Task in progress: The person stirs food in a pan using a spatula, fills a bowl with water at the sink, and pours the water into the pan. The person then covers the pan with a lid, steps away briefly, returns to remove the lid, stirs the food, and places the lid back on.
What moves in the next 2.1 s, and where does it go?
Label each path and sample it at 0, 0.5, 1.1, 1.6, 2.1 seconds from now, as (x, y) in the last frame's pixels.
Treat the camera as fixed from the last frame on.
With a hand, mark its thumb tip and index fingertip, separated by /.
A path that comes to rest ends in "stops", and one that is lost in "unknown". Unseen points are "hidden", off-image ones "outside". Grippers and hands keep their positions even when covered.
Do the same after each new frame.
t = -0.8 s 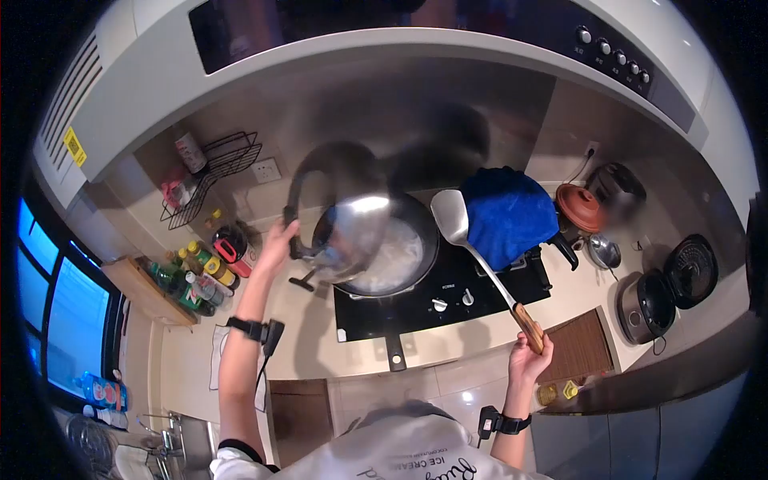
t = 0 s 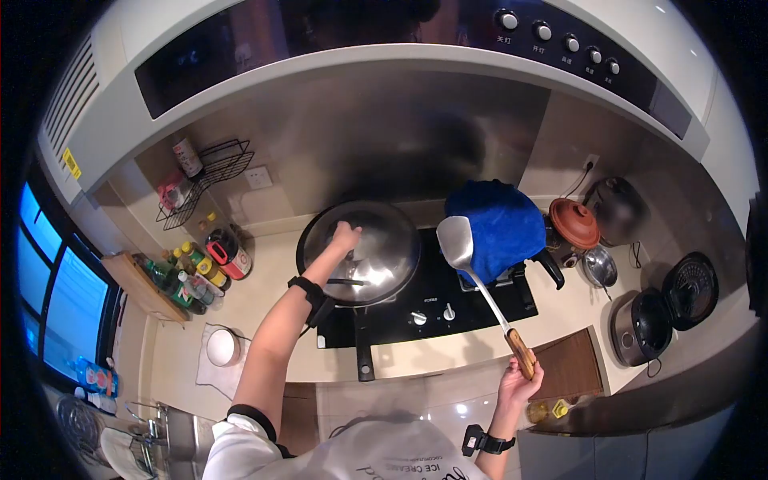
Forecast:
metal spatula with wooden handle: (485, 294) (467, 292) (407, 293) (269, 331) (276, 313)
left hand: (361, 227)/(344, 223) (361, 235)/(342, 228) (316, 280)/(315, 269) (237, 386)/(240, 387) (242, 423)/(233, 419)
right hand: (538, 362)/(530, 349) (528, 365)/(521, 351) (473, 381)/(462, 371) (305, 397)/(298, 373) (293, 359)/(296, 340)

